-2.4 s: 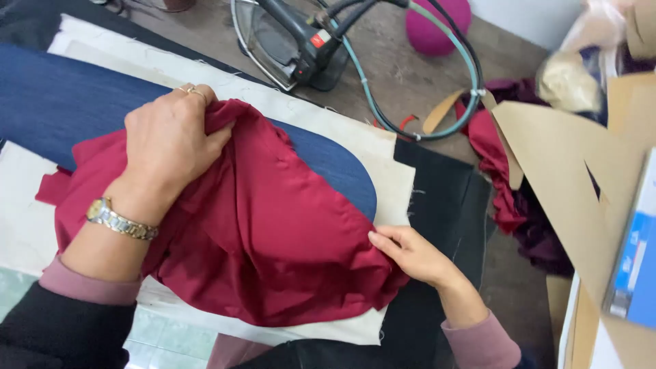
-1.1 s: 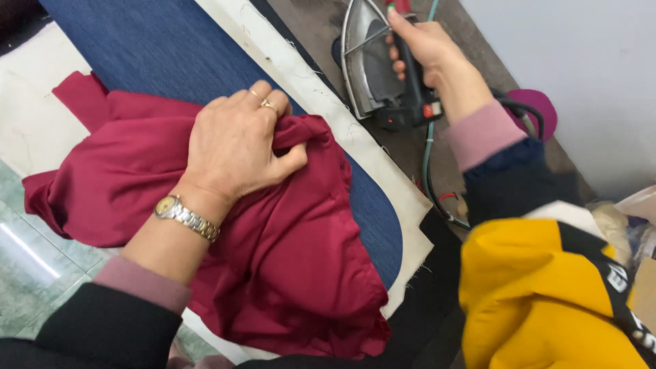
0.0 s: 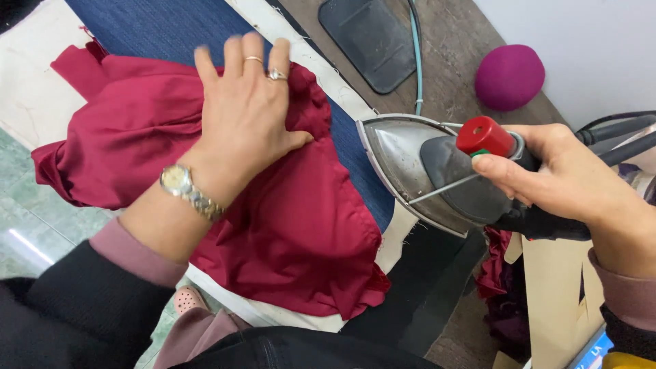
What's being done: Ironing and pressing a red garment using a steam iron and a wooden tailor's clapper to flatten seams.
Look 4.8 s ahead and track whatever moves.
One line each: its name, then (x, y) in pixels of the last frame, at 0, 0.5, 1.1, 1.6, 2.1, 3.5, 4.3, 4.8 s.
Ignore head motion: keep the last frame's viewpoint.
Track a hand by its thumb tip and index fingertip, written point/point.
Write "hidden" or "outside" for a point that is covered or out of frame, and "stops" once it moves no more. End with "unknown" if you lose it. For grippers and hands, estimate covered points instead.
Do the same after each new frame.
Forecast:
red garment: (241, 190) (235, 170) (235, 187) (237, 190) (232, 182) (228, 185) (214, 196) (201, 205)
steam iron with red knob: (461, 179) (462, 179) (436, 179) (453, 185) (457, 187) (387, 166) (455, 188) (391, 200)
left hand: (310, 141)/(279, 41) (345, 239)/(350, 176) (311, 112)/(254, 53) (283, 122)/(259, 81) (310, 142)/(303, 143) (277, 150)/(274, 134) (280, 160)/(276, 163) (264, 134)/(271, 107)
right hand: (472, 157)/(505, 188) (475, 162)/(505, 186) (444, 170)/(449, 172) (465, 167)/(482, 183) (468, 170)/(495, 190) (384, 170)/(414, 161) (451, 149)/(469, 154) (386, 169)/(446, 176)

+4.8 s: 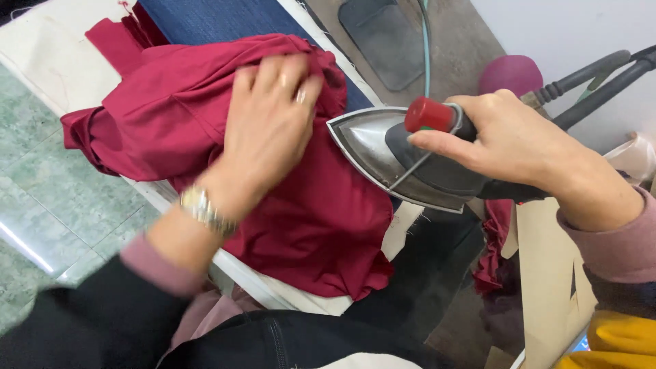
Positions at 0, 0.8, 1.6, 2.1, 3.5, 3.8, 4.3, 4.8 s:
red garment: (241, 164) (251, 165) (237, 159) (232, 160) (245, 159) (243, 157) (244, 150) (246, 153)
steam iron with red knob: (425, 156) (440, 149) (455, 168) (410, 163) (435, 175) (409, 153) (477, 177) (483, 193)
left hand: (304, 103)/(313, 79) (308, 56)/(312, 65) (301, 173)/(303, 150) (293, 168)/(295, 148) (305, 119)/(310, 120) (303, 117)/(311, 115) (331, 150)/(337, 138) (333, 195)/(339, 177)
right hand: (413, 140)/(467, 148) (436, 123)/(454, 138) (465, 156)/(466, 142) (423, 178)/(436, 154) (435, 164)/(458, 163) (410, 147)/(444, 149) (482, 149)/(509, 172) (488, 179)/(490, 172)

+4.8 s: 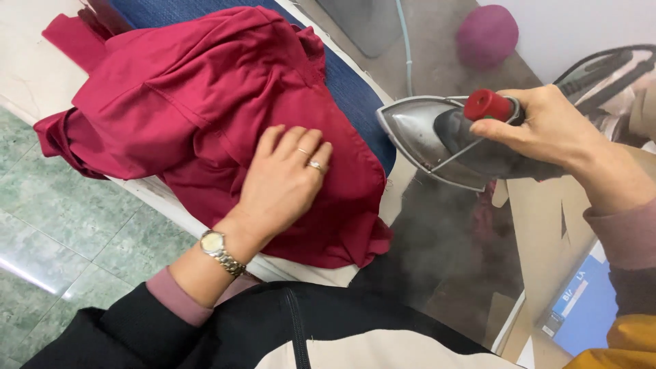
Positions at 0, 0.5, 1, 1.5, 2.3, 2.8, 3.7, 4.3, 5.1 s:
red garment: (231, 133) (222, 134) (217, 134) (226, 133) (224, 132) (224, 132) (262, 140) (275, 144) (274, 144)
steam iron with red knob: (469, 138) (410, 136) (438, 111) (443, 150) (396, 4) outside (382, 3) stops
left hand: (324, 162)/(327, 143) (291, 147)/(296, 139) (288, 146)/(294, 135) (314, 141)/(320, 125) (301, 126)/(309, 93) (299, 122)/(307, 87) (354, 125)/(363, 116) (381, 174)/(379, 168) (371, 156)/(373, 150)
right hand: (473, 126)/(474, 119) (424, 152)/(444, 119) (447, 114)/(474, 102) (463, 163)/(482, 141) outside outside (387, 185)/(391, 181) (389, 181)/(388, 176) (389, 182)/(387, 182)

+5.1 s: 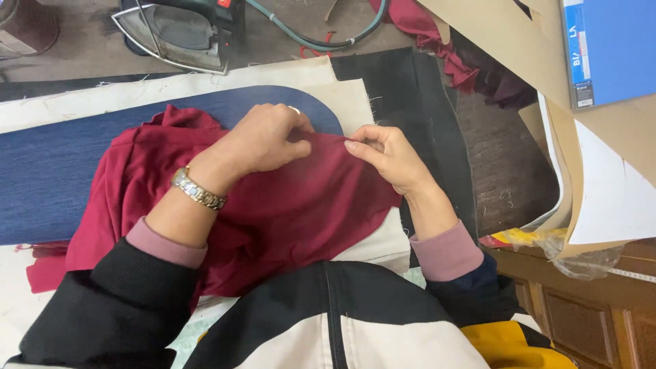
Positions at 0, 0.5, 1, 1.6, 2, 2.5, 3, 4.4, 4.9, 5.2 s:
left hand: (310, 145)/(307, 135) (317, 143)/(316, 138) (325, 146)/(323, 138) (250, 142)/(244, 137) (216, 139)/(217, 126) (198, 132)/(208, 117) (203, 130)/(206, 115) (216, 134)/(211, 136) (215, 144)/(188, 141) (217, 129)/(192, 138)
right hand: (344, 146)/(343, 146) (343, 147)/(341, 147) (343, 146)/(340, 146) (343, 144)/(342, 145) (344, 143)/(343, 144) (351, 142)/(350, 133) (345, 140)/(344, 132) (351, 142)/(351, 140) (347, 136)/(354, 143) (350, 129)/(358, 139)

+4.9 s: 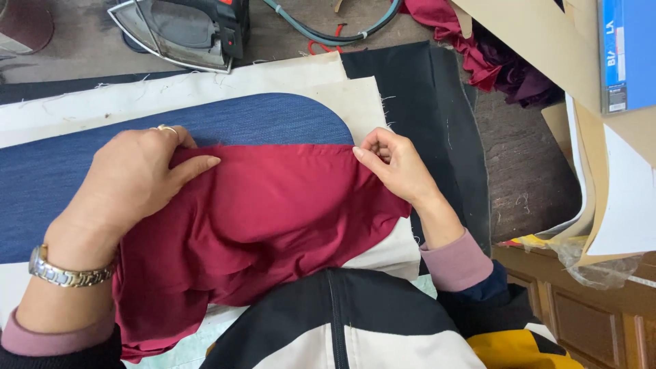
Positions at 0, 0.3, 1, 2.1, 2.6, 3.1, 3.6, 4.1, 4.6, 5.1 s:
red garment: (246, 225) (245, 220) (239, 202) (221, 202) (221, 202) (229, 201) (227, 199) (218, 210) stops
left hand: (214, 163)/(186, 159) (215, 152)/(188, 159) (209, 128)/(174, 126) (308, 167)/(246, 115) (282, 176)/(230, 124) (199, 123)/(163, 128) (224, 126)/(220, 119) (265, 163)/(224, 118) (237, 161)/(215, 121) (240, 169)/(214, 125)
right hand: (355, 151)/(363, 158) (358, 146)/(367, 156) (345, 117)/(348, 126) (329, 143)/(330, 96) (306, 162)/(292, 111) (258, 177)/(237, 123) (258, 181)/(239, 128) (303, 158)/(296, 104) outside outside/(162, 7)

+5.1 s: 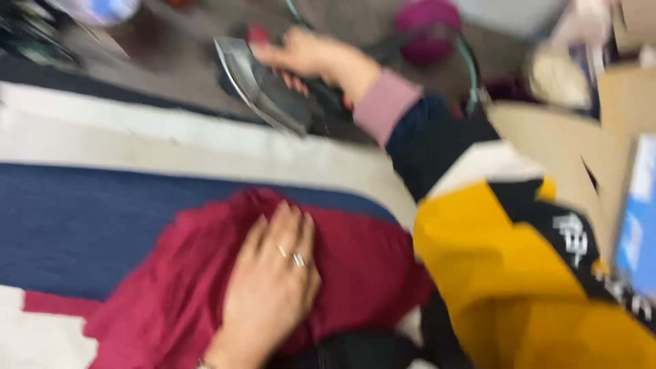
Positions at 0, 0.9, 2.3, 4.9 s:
steam iron with red knob: (282, 87) (476, 283) (445, 279) (270, 114)
left hand: (318, 268)/(310, 219) (334, 292)/(352, 250) (306, 278)/(315, 242) (177, 250)/(155, 181)
right hand: (252, 53)/(282, 78) (498, 264)/(520, 291) (456, 264)/(474, 281) (451, 226)/(429, 224)

